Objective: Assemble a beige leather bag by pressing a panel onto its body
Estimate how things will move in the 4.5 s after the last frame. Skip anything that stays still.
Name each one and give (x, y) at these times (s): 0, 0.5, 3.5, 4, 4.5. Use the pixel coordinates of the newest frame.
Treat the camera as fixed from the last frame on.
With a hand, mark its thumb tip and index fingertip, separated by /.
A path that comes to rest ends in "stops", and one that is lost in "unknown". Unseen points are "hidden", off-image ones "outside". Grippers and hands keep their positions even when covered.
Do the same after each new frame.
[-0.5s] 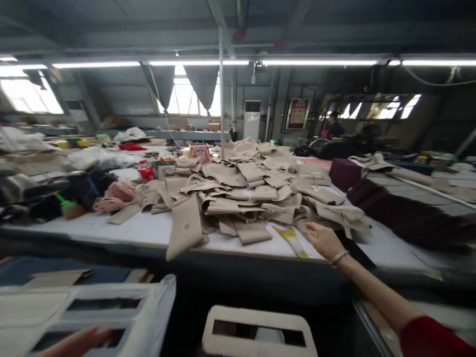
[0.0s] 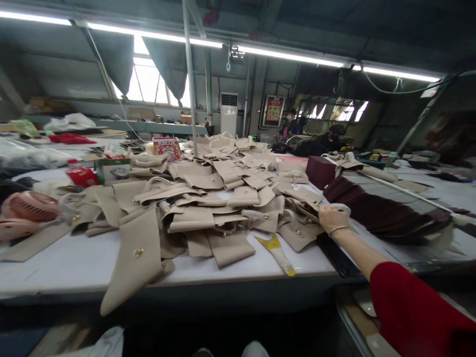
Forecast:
beige leather bag body with handle: (316, 209) (332, 195) outside outside outside
right hand: (318, 211)/(324, 211) (366, 177)/(368, 189) unknown

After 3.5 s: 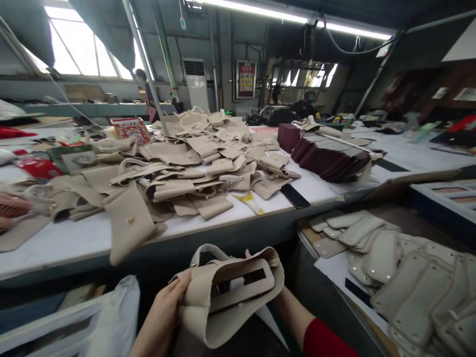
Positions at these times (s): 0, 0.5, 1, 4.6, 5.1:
beige leather bag body with handle: (227, 296) (224, 297) (232, 296) hidden outside
left hand: (196, 273)/(203, 274) (185, 282)/(181, 295) (189, 288)/(191, 294) unknown

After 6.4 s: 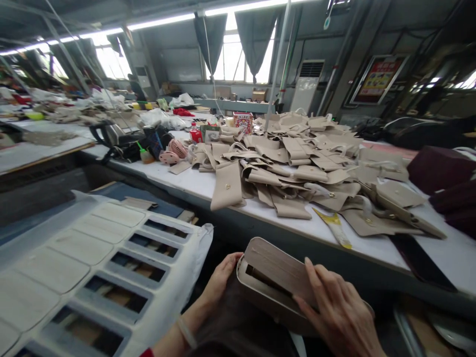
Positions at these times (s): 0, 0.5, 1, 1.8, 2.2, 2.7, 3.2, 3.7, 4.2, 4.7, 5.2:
beige leather bag body with handle: (271, 299) (265, 293) (259, 287) (276, 283) (277, 280) (283, 277) (289, 274) (289, 275) (285, 280) (286, 278) (289, 277)
rounded beige base panel: (286, 275) (277, 287) (279, 285) (291, 284) (292, 285) (294, 287) stops
right hand: (304, 293)/(310, 262) (295, 311)/(281, 283) (283, 294)/(280, 278) (253, 282)/(247, 267) (252, 284)/(249, 263) (253, 282)/(249, 262) (257, 272)/(251, 260) stops

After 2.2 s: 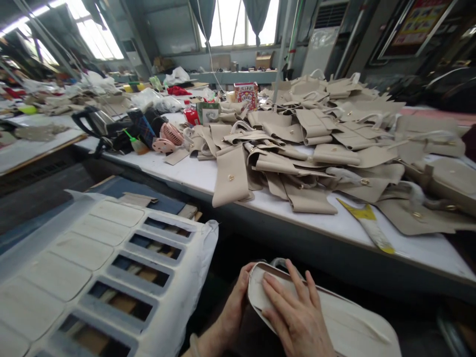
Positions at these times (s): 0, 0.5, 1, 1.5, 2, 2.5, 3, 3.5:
beige leather bag body with handle: (305, 322) (312, 316) (322, 315) (322, 317) (314, 316) (315, 315) (320, 314) (327, 321)
rounded beige base panel: (321, 316) (324, 317) (330, 318) (332, 321) (328, 318) (328, 321) (330, 320) (320, 313)
left hand: (245, 272)/(260, 266) (248, 269)/(262, 266) (260, 271)/(268, 273) (259, 269)/(266, 271) (252, 264)/(266, 267) (255, 268)/(271, 270) (260, 274)/(266, 274) (269, 274)/(267, 281)
right hand: (266, 307)/(261, 281) (268, 304)/(262, 279) (273, 298)/(264, 278) (273, 299)/(265, 279) (271, 299)/(264, 279) (275, 299)/(265, 278) (274, 297)/(265, 279) (265, 299)/(267, 278)

